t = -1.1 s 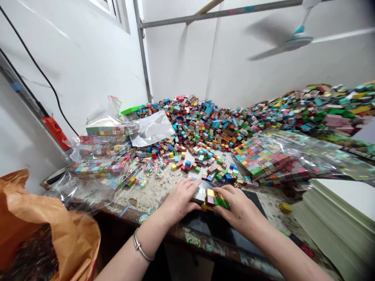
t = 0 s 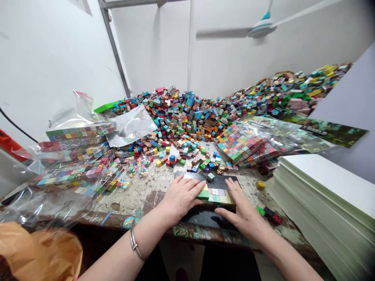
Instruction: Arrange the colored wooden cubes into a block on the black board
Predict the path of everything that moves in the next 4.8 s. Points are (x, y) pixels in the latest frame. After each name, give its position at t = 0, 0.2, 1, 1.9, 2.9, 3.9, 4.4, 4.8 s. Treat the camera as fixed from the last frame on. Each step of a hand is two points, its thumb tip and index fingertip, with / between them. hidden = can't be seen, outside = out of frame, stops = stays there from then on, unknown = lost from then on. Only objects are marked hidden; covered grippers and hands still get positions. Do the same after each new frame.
row of green, black and red cubes: (269, 214) (269, 214) (269, 214) (269, 214) (268, 199) hidden hidden hidden
left hand: (202, 202)/(206, 183) (203, 201)/(207, 183) (183, 211)/(172, 187) (156, 199)/(154, 186) (160, 203)/(160, 193) (160, 203)/(162, 195) stops
right hand: (219, 206)/(224, 180) (218, 206)/(220, 183) (200, 205)/(206, 181) (273, 227)/(282, 211) (265, 201)/(265, 196) (219, 191)/(211, 183) (219, 189)/(211, 180) (216, 190)/(210, 180)

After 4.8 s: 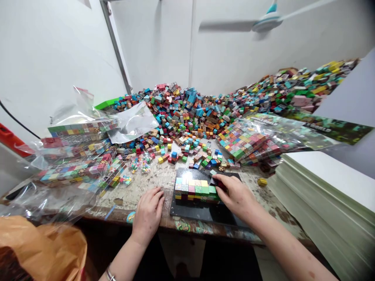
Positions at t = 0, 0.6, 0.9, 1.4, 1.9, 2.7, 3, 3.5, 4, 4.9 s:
pale gray-green cube: (213, 173) (213, 173) (213, 173) (213, 172) (226, 192) (226, 188) hidden hidden hidden hidden
right hand: (219, 186)/(212, 177) (218, 190)/(213, 177) (210, 197)/(213, 176) (214, 172)/(213, 174) (233, 195)/(228, 189) (224, 195)/(224, 182) (213, 198)/(213, 174) (210, 196)/(207, 179) (208, 200)/(208, 180) (192, 160)/(199, 158)

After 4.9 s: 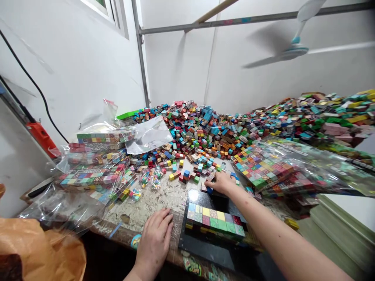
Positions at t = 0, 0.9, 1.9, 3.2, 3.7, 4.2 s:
clump of brown patterned cubes: (208, 186) (271, 214) (266, 229) (268, 226) (254, 228) (256, 227)
left hand: (171, 224)/(174, 215) (172, 225)/(174, 216) (173, 226)/(175, 217) (173, 225)/(174, 216) (172, 226)/(174, 217) outside/(270, 240)
right hand: (205, 182)/(213, 180) (269, 221)/(270, 200) (272, 242)/(264, 216) (269, 233)/(269, 215) (259, 241)/(256, 213) (267, 233)/(255, 219)

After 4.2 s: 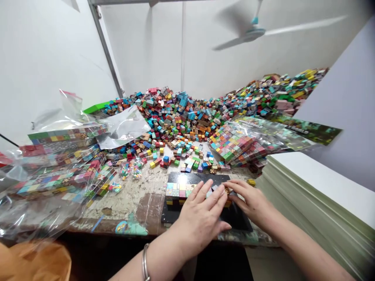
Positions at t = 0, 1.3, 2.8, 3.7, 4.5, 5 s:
left hand: (231, 227)/(228, 195) (212, 211)/(214, 187) (210, 210)/(213, 187) (209, 207)/(214, 188) (208, 205)/(214, 188) (208, 204)/(214, 188)
right hand: (231, 192)/(222, 185) (225, 197)/(217, 186) (241, 176)/(238, 168) (233, 170)/(231, 165) (219, 169)/(222, 171) (213, 166)/(220, 168)

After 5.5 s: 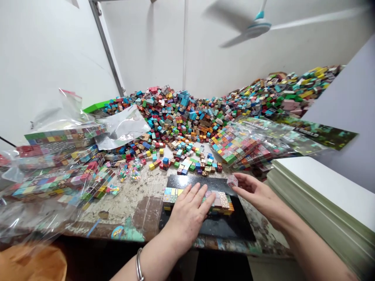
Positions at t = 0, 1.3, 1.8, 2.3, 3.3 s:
left hand: (207, 211)/(215, 195) (208, 216)/(216, 195) (173, 211)/(158, 188) (174, 218)/(167, 191) (196, 212)/(195, 185)
right hand: (232, 185)/(230, 174) (223, 215)/(223, 191) unknown

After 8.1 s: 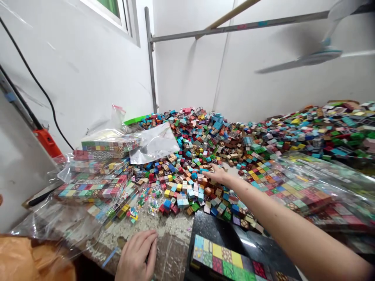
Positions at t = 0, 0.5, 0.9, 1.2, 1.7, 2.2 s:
handful of loose mixed-color cubes: hidden (206, 189) (190, 192) (174, 196) (163, 207) (161, 208)
left hand: (156, 244)/(158, 236) (152, 245)/(157, 238) (150, 246)/(156, 238) stops

